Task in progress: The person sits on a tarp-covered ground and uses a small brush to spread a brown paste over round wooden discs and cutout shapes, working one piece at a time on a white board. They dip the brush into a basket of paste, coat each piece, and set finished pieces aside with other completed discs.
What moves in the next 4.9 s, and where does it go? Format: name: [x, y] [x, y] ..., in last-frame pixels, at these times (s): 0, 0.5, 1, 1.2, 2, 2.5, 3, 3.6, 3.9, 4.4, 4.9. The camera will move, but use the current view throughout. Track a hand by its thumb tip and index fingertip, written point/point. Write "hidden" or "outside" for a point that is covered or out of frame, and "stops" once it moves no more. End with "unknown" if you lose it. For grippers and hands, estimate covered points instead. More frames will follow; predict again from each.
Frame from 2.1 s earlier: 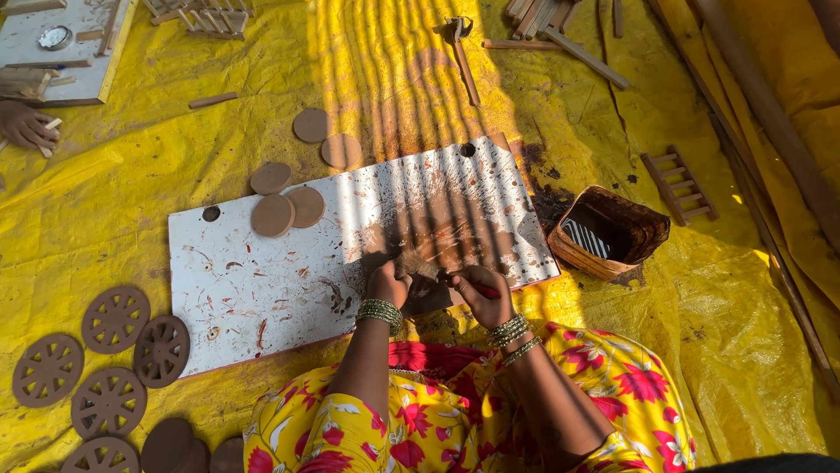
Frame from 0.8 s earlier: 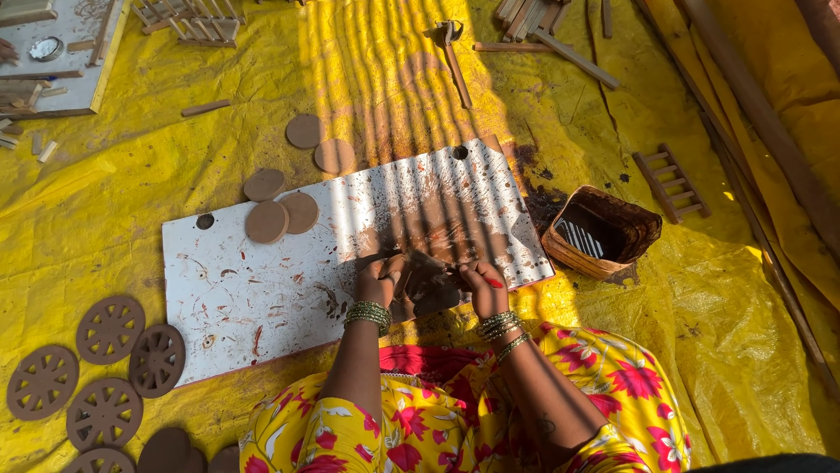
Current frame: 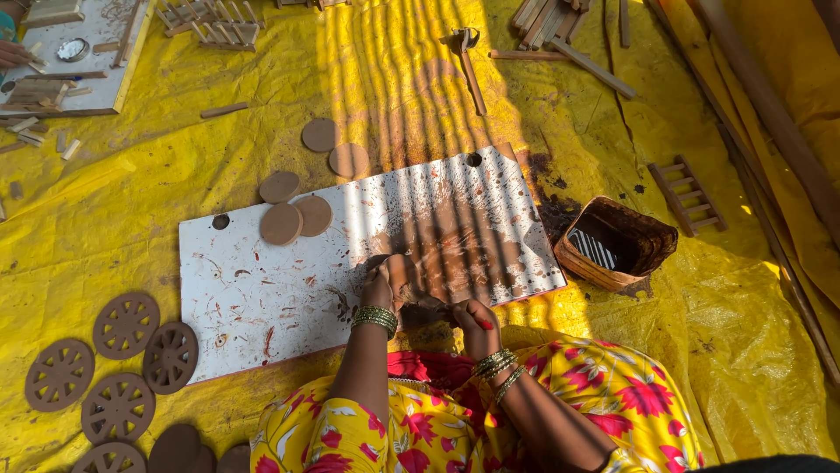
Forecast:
red-handled paintbrush: [453, 310] [455, 309] [465, 291] [461, 293] [460, 286] [464, 285] [454, 280] [457, 288] [461, 282] [451, 292] [462, 276]
plain round wooden disc: [396, 275] [400, 279] [411, 282] [407, 286] [411, 281] [411, 285] [407, 278] [409, 273] [409, 270] [391, 260] [397, 258]
left hand: [382, 258]/[392, 259] [381, 262]/[389, 262] [392, 272]/[388, 254] [394, 276]/[386, 263] [397, 271]/[397, 248] [402, 274]/[397, 247] [395, 268]/[380, 241] [400, 260]/[405, 259] [389, 258]/[390, 254] [371, 251]/[368, 245] [378, 253]/[371, 238]
right hand: [459, 299]/[457, 309] [465, 302]/[462, 310] [471, 293]/[470, 288] [467, 299]/[467, 297] [469, 287]/[462, 289] [469, 287]/[462, 288] [465, 282]/[460, 281] [463, 290]/[460, 289] [469, 285]/[471, 290] [457, 296]/[456, 291] [468, 286]/[462, 280]

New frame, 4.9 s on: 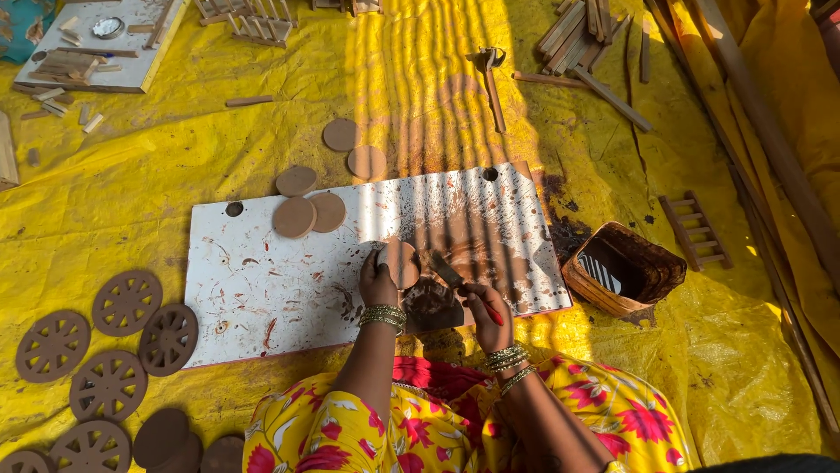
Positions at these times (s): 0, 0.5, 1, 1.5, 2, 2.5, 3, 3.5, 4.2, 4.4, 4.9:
red-handled paintbrush: [465, 288] [486, 281] [482, 284] [482, 281] [472, 287] [476, 285] [461, 286] [458, 298] [457, 303] [460, 307] [465, 300]
plain round wooden disc: [400, 264] [419, 267] [416, 269] [420, 272] [413, 276] [414, 278] [407, 280] [405, 284] stops
left hand: [383, 257]/[377, 242] [403, 275]/[403, 252] [405, 277]/[402, 260] [422, 274]/[412, 258] [414, 285]/[399, 269] [420, 281]/[413, 268] [410, 266]/[399, 259] [393, 258]/[399, 270] [389, 257]/[388, 263] [386, 257]/[390, 267] [400, 260]/[402, 269]
right hand: [469, 299]/[464, 292] [494, 287]/[488, 286] [492, 289]/[482, 282] [491, 285]/[478, 280] [484, 288]/[471, 286] [488, 287]/[477, 283] [472, 293]/[465, 285] [461, 298]/[456, 297] [459, 299]/[453, 305] [463, 301]/[455, 303] [475, 300]/[471, 298]

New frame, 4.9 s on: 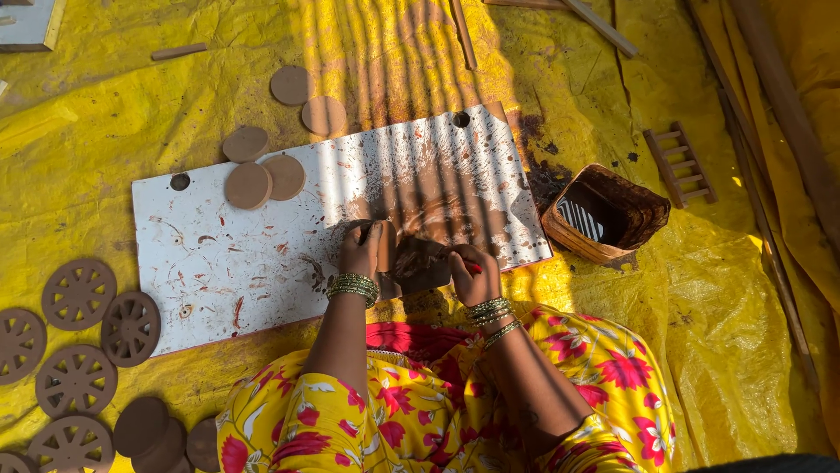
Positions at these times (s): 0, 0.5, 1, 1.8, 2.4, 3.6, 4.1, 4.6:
red-handled paintbrush: [446, 255] [450, 251] [427, 266] [425, 264] [433, 269] [489, 206] [526, 197] [635, 185]
plain round wooden disc: [383, 246] [377, 252] [367, 252] [379, 242] [381, 233] outside [297, 449] [239, 471]
left hand: [375, 220]/[379, 229] [364, 228]/[358, 215] [338, 220]/[353, 222] [360, 209]/[371, 213] [369, 205]/[372, 218] outside/[253, 467] [329, 463]/[315, 442] [226, 472]/[217, 463]
right hand: [456, 255]/[452, 253] [463, 257]/[459, 254] [425, 268]/[417, 260] [435, 249]/[419, 246] [440, 246]/[431, 250] [521, 199]/[506, 200] [571, 194]/[549, 200] [666, 173]/[658, 174]

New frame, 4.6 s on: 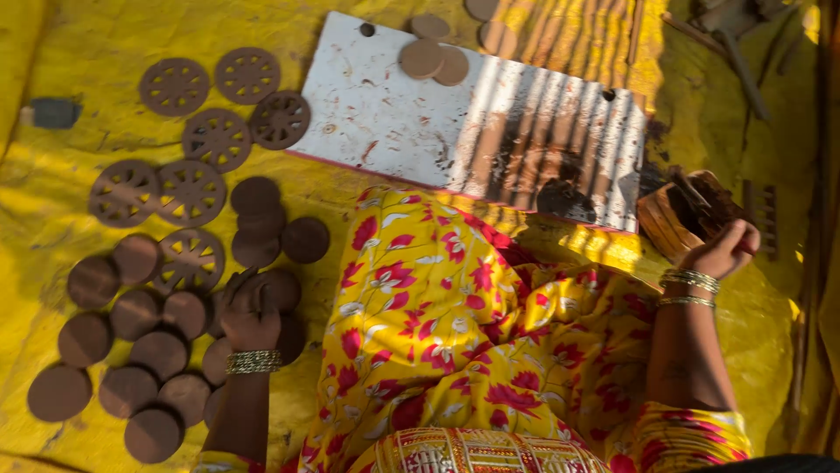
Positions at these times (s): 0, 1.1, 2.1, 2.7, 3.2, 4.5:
red-handled paintbrush: [715, 217] [662, 256] [701, 279] [670, 241] [688, 240] [502, 210]
plain round wooden disc: [421, 59] [421, 59] [424, 68] [514, 158] [507, 155] [507, 145]
left hand: [266, 286]/[264, 274] [388, 130]/[377, 115] [403, 102]/[360, 85] [455, 164]/[470, 162] [475, 163]/[484, 159] [451, 158]/[473, 158]
right hand: [750, 215]/[741, 215] [670, 249]/[671, 256] [734, 282]/[708, 295] [696, 230]/[683, 237] [729, 247]/[710, 249] [514, 233]/[514, 214]

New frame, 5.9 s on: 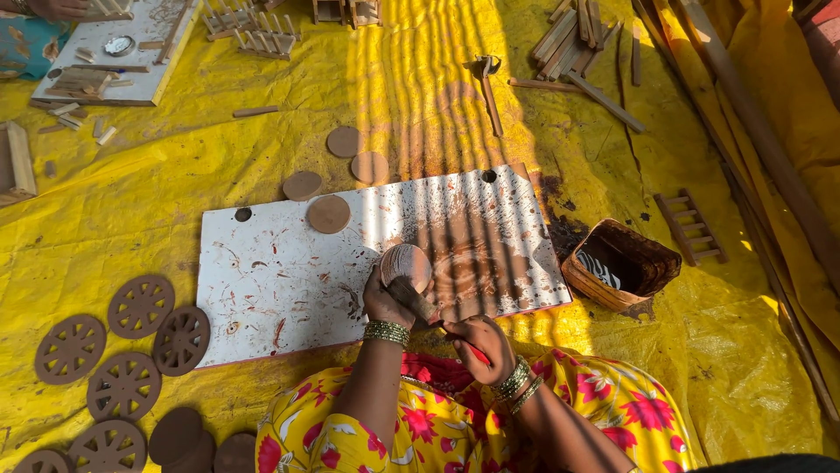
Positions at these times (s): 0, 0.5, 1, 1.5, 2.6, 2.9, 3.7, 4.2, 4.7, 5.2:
red-handled paintbrush: [440, 325] [459, 300] [449, 311] [448, 312] [479, 296] [480, 297] [464, 311] [465, 315] [478, 300] [471, 306]
plain round wooden disc: [406, 268] [405, 269] [412, 271] [385, 266] [421, 289] [420, 288] [412, 296] stops
left hand: [378, 268]/[398, 257] [376, 265]/[399, 253] [370, 261]/[396, 249] [359, 264]/[377, 248] [422, 296]/[416, 284] [420, 294]/[412, 283] [417, 302]/[417, 296] [421, 304]/[420, 291] [424, 298]/[420, 287] [421, 299]/[416, 294]
right hand: [463, 333]/[455, 322] [472, 318]/[466, 301] [465, 327]/[459, 313] [465, 327]/[457, 315] [494, 304]/[483, 305] [494, 305]/[485, 310] [462, 318]/[464, 312] [473, 313]/[474, 315] [479, 308]/[478, 310] [475, 306]/[475, 309]

